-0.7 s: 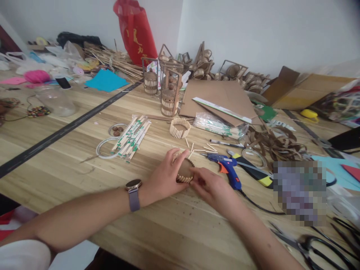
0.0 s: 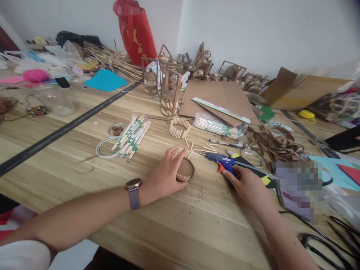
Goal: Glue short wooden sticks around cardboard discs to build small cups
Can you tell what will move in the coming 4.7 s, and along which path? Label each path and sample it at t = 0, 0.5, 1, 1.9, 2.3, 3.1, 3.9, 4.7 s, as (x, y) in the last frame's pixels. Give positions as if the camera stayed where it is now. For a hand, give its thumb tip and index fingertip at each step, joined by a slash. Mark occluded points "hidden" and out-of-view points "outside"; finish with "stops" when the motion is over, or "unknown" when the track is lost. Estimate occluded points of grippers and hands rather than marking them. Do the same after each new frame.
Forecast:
blue hot glue gun: (226, 164) (233, 164) (233, 187) (222, 193) (222, 193) (221, 194) (233, 181) (228, 164)
right hand: (222, 169)/(226, 171) (231, 173)/(231, 172) (219, 190)/(218, 191) (212, 198)/(208, 194) (211, 198)/(208, 194) (210, 199)/(208, 193) (219, 180)/(217, 187) (202, 163)/(189, 155)

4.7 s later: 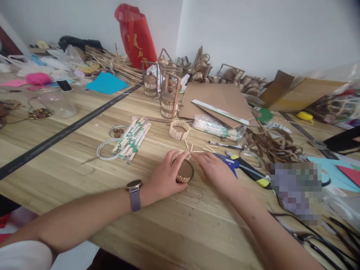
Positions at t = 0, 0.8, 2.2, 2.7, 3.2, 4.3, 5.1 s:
blue hot glue gun: (228, 163) (228, 163) (228, 163) (228, 163) (228, 165) (226, 178) (220, 186)
short wooden stick: (190, 155) (199, 180) (191, 180) (190, 180) hidden hidden hidden
right hand: (202, 165)/(189, 157) (202, 178)/(199, 181) (193, 179)/(189, 182) (193, 180)/(187, 179) (227, 169)/(231, 171) (214, 186)/(213, 186) (210, 190)/(205, 191)

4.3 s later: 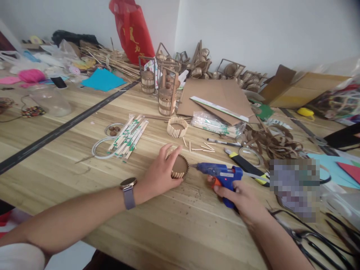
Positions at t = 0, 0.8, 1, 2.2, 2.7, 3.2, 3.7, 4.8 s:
blue hot glue gun: (224, 176) (217, 184) (216, 185) (214, 186) (214, 187) (213, 188) (213, 188) (227, 176)
right hand: (212, 184)/(211, 185) (207, 189)/(203, 189) (206, 189)/(201, 188) (205, 189)/(203, 191) (205, 190)/(205, 193) (204, 191)/(207, 195) (204, 190)/(208, 196) (213, 175)/(213, 185)

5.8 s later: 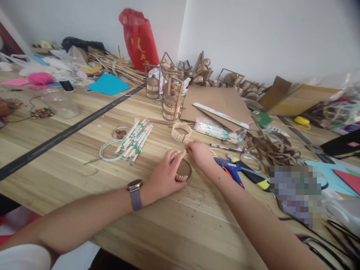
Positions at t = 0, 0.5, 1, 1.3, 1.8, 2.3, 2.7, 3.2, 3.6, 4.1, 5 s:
short wooden stick: (187, 146) (203, 192) stops
short wooden stick: (194, 151) (194, 151) (192, 155) (189, 155) (189, 157) (202, 167) (194, 182) (192, 183) (191, 183) (192, 184) hidden
left hand: (182, 181)/(186, 151) (183, 181)/(186, 151) (182, 182)/(186, 152) (183, 181)/(187, 152) (182, 181)/(187, 152) (182, 182)/(186, 152) (184, 183)/(191, 155) stops
right hand: (186, 151)/(187, 150) (203, 168)/(198, 167) (199, 155)/(194, 153) (195, 156)/(192, 154) (195, 160)/(190, 159) (201, 169)/(197, 171) (195, 183)/(191, 184) (192, 184)/(189, 186) (192, 184)/(188, 187) (191, 183)/(189, 186) (196, 182)/(192, 177)

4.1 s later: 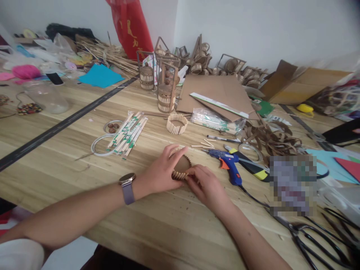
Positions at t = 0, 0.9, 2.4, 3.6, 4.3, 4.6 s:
blue hot glue gun: (229, 163) (229, 163) (244, 174) (218, 185) stops
right hand: (187, 176)/(185, 178) (191, 174)/(187, 170) (230, 182)/(226, 185) (207, 190)/(207, 192) (206, 190)/(205, 187) (205, 190)/(206, 188)

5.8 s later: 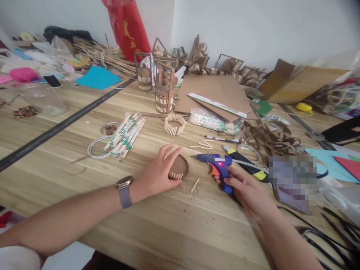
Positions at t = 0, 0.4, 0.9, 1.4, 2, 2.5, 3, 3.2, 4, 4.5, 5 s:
blue hot glue gun: (220, 166) (220, 164) (217, 163) (217, 163) (217, 163) (217, 163) (217, 163) (217, 163) (217, 162) (221, 160) (232, 165)
cardboard disc cup partly ringed with sticks: (178, 167) (178, 167) (179, 169) (181, 172) (182, 175) (182, 175) (183, 176) (183, 176) (184, 176) (182, 172) (181, 170)
short wooden stick: (195, 185) (195, 185) (194, 187) (205, 187) (189, 189) (188, 188) (188, 188) (188, 188) hidden hidden hidden
left hand: (177, 178)/(184, 148) (177, 179)/(184, 148) (178, 180)/(185, 149) (180, 186)/(189, 153) (182, 189)/(191, 156) (182, 189)/(192, 156) (183, 190)/(194, 156) (184, 190)/(194, 157) (185, 194)/(192, 155) (181, 185)/(190, 153) (179, 181)/(186, 151)
right hand: (220, 176)/(217, 173) (223, 181)/(216, 168) (204, 189)/(192, 180) (205, 188)/(198, 186) (194, 188)/(188, 189) (192, 187)/(187, 190) (190, 186)/(186, 188) (190, 186)/(186, 188) (218, 167)/(221, 164) (221, 168)/(221, 168) (222, 172)/(226, 172)

